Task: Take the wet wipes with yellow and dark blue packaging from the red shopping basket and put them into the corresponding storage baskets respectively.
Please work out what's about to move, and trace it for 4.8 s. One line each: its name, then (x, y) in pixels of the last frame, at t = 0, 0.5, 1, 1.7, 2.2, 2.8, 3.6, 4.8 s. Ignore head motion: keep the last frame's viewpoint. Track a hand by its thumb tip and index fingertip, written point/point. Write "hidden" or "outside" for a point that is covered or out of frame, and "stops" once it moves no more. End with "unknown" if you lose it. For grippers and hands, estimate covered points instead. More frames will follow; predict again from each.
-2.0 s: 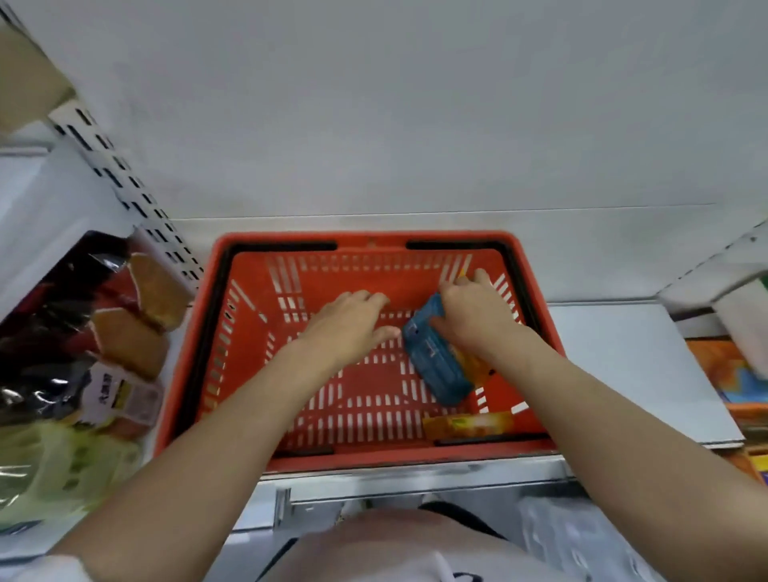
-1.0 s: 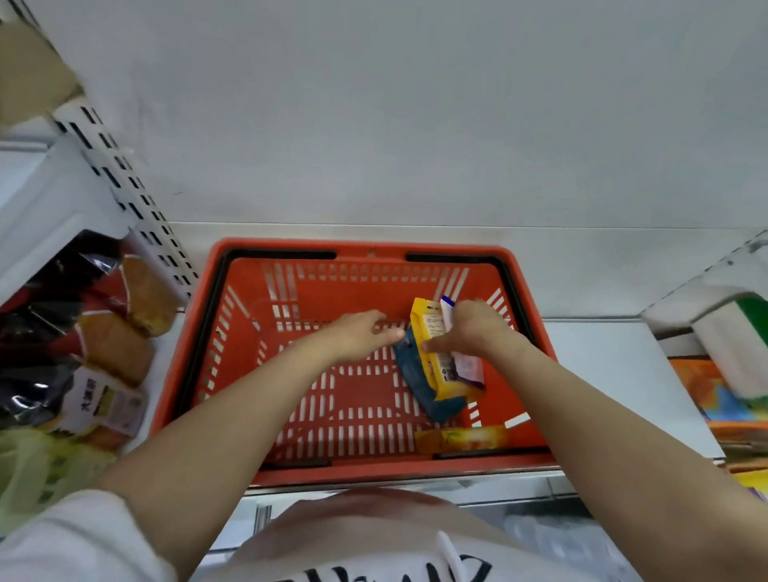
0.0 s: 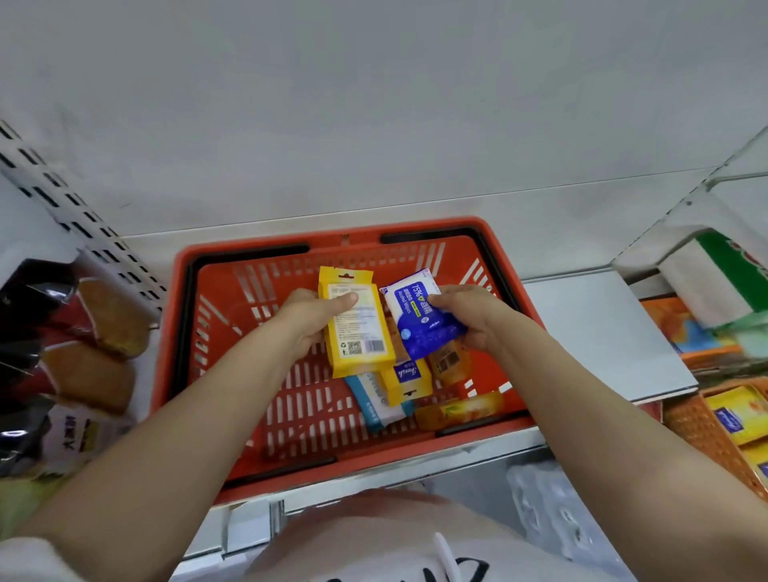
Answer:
yellow wet wipes pack: (355, 322) (400, 290) outside outside outside outside outside outside
dark blue alcohol wipes pack: (421, 313) (481, 296) outside outside outside outside outside outside
left hand: (358, 300)/(350, 304) (404, 288)/(401, 267) outside outside outside outside outside outside
right hand: (423, 300)/(427, 298) (480, 306)/(491, 290) outside outside outside outside outside outside

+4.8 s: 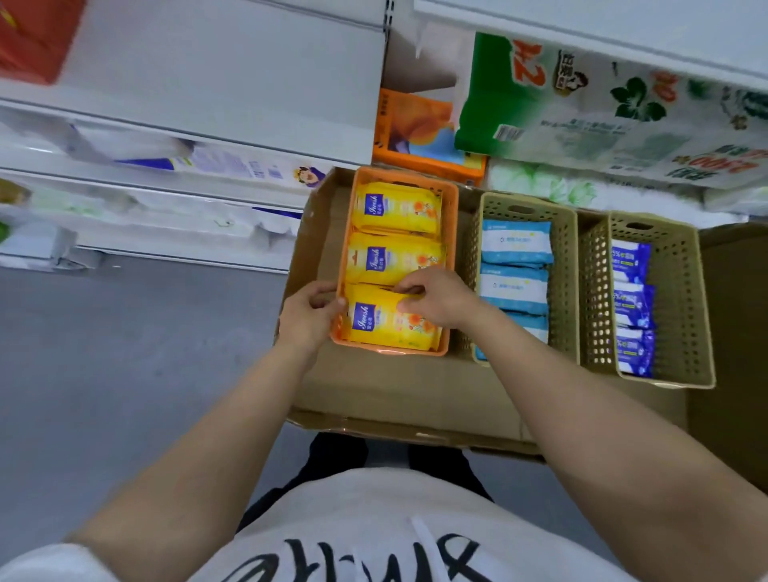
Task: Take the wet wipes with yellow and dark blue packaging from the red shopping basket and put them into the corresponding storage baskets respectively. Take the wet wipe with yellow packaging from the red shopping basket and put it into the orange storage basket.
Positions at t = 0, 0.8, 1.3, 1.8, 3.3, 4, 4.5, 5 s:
left hand: (342, 298)/(340, 286) (341, 293)/(333, 285) (160, 244)/(161, 234) outside outside outside outside outside
right hand: (399, 305)/(393, 289) (388, 298)/(391, 286) (319, 225)/(330, 207) outside outside outside outside outside

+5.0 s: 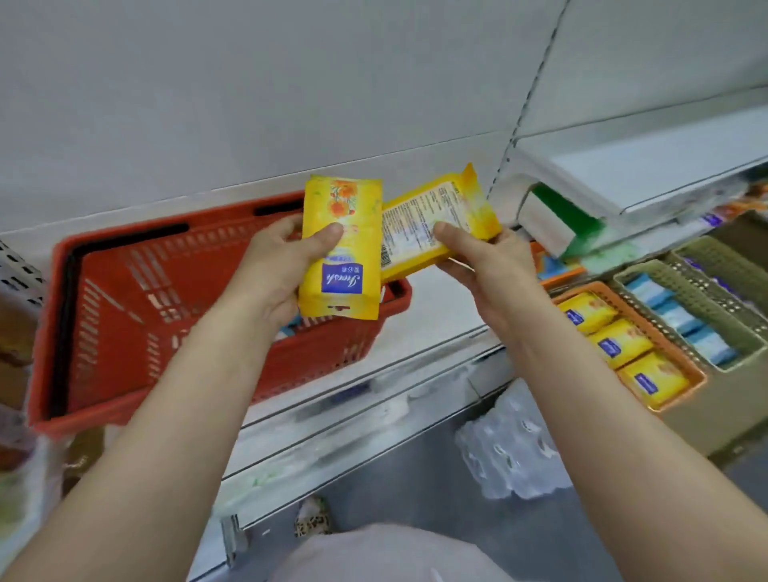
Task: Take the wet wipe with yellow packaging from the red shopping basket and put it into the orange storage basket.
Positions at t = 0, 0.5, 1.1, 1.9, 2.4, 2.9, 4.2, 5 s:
yellow wet wipes pack: (342, 247) (717, 410) (711, 319) (641, 297) (610, 332) (595, 342) (622, 340) (617, 340)
yellow wet wipes pack: (432, 223) (764, 419) outside (686, 295) (643, 303) (590, 303) (583, 304) (583, 304)
left hand: (342, 231)/(334, 220) (707, 385)/(686, 386) (712, 300)/(696, 306) (636, 292)/(608, 285) (606, 332)/(575, 336) (585, 341)/(566, 341) (597, 356)/(587, 347) (597, 353)/(580, 349)
right hand: (435, 232)/(445, 223) outside/(731, 372) outside/(727, 302) (695, 293)/(669, 291) (646, 303)/(625, 289) (590, 299)/(577, 294) (617, 329)/(602, 319) (620, 340)/(599, 318)

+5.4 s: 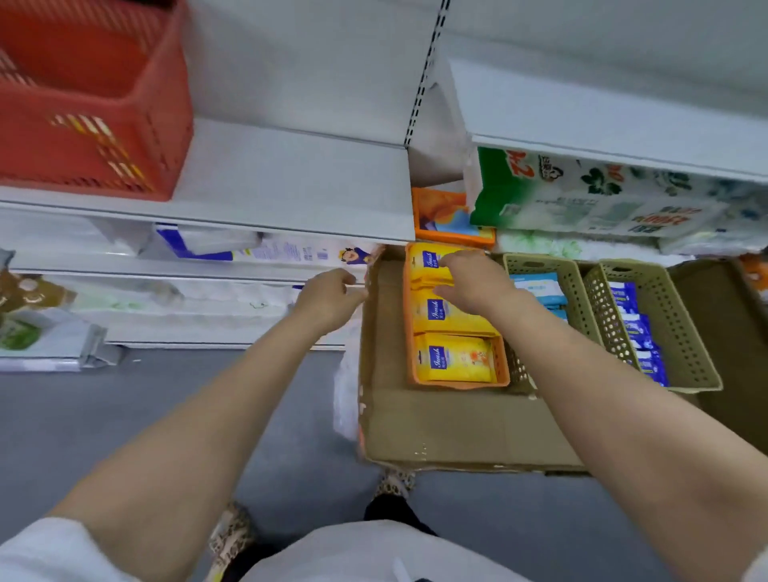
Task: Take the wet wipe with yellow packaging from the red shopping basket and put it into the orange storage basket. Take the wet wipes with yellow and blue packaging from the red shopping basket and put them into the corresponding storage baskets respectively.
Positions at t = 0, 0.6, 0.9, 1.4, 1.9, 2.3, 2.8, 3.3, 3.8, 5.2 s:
yellow wet wipes pack: hidden hidden (144, 169) (144, 169) (127, 162) (120, 142) (92, 59) (83, 28) (39, 28) (384, 257)
light blue wet wipes pack: hidden hidden (100, 124) (100, 124) (105, 130) (96, 129) (71, 162) (55, 38) (11, 17) (296, 208)
light blue wet wipes pack: hidden hidden hidden (87, 156) (87, 156) (87, 156) (65, 176) (21, 63) outside (279, 263)
left hand: (365, 288)/(354, 280) outside outside (48, 84)/(54, 73) (100, 121)/(112, 115) (93, 127)/(91, 119) (67, 159)/(98, 147) (55, 38)/(40, 43) (13, 9)/(26, 27) (287, 196)/(292, 204)
right hand: (434, 288)/(441, 262) (101, 160)/(107, 101) (24, 73)/(25, 23) (95, 137)/(143, 141) (98, 144)/(140, 148) (117, 122)/(127, 118) (89, 43)/(125, 45) (89, 24)/(108, 32) (36, 16)/(88, 30) (386, 268)/(404, 262)

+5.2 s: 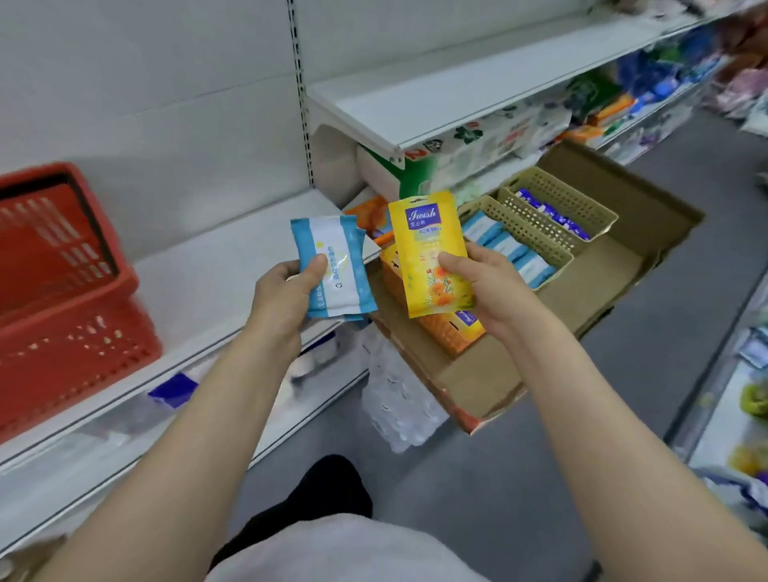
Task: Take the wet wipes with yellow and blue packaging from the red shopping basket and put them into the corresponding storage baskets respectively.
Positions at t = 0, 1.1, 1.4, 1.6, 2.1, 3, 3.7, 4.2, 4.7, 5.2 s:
yellow wet wipes pack: (431, 253) (502, 288) (489, 295) stops
light blue wet wipes pack: (332, 265) (414, 249) (438, 276) (437, 287) (479, 257) (531, 210) (506, 236) (503, 245) stops
light blue wet wipes pack: (348, 314) (449, 266) (482, 287) (483, 298) (512, 265) (533, 195) (520, 220) (528, 222) (528, 193) (551, 195)
left hand: (324, 259)/(319, 266) (410, 246)/(397, 257) (429, 275)/(421, 283) (430, 284)/(416, 294) (483, 245)/(456, 262) (504, 220)/(491, 223) (493, 241)/(476, 255) (503, 247)/(486, 252) (502, 226)/(490, 234) (508, 219)/(492, 224)
right hand: (437, 260)/(436, 251) (496, 285)/(480, 278) (478, 293)/(459, 285) (480, 294)/(465, 281) (474, 237)/(471, 246) (531, 209)/(516, 196) (505, 229)/(495, 223) (498, 237)/(491, 230) (506, 209)/(494, 212) (516, 222)/(507, 222)

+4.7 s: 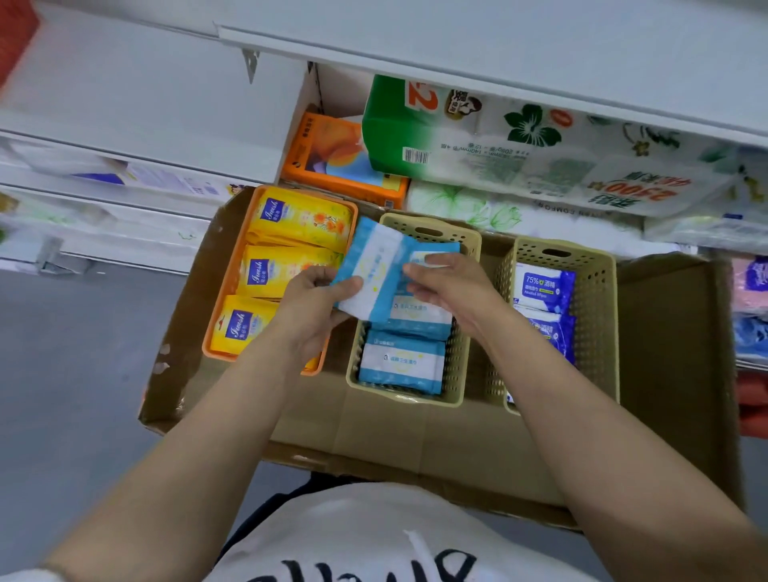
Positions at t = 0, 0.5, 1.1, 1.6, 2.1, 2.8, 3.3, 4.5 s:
light blue wet wipes pack: (373, 270) (378, 300) (396, 367) (392, 366) (391, 366) (373, 358) stops
left hand: (362, 282)/(344, 277) (370, 280)/(360, 269) (314, 338)/(305, 301) (313, 337)/(303, 299) (303, 324)/(293, 291) (256, 279)/(254, 246) (272, 251)/(275, 214) (265, 298)/(268, 261)
right hand: (402, 269)/(417, 260) (384, 296)/(392, 285) (397, 348)/(403, 334) (398, 348)/(399, 328) (399, 343)/(403, 329) (288, 292)/(307, 266) (307, 250)/(319, 219) (300, 302)/(315, 266)

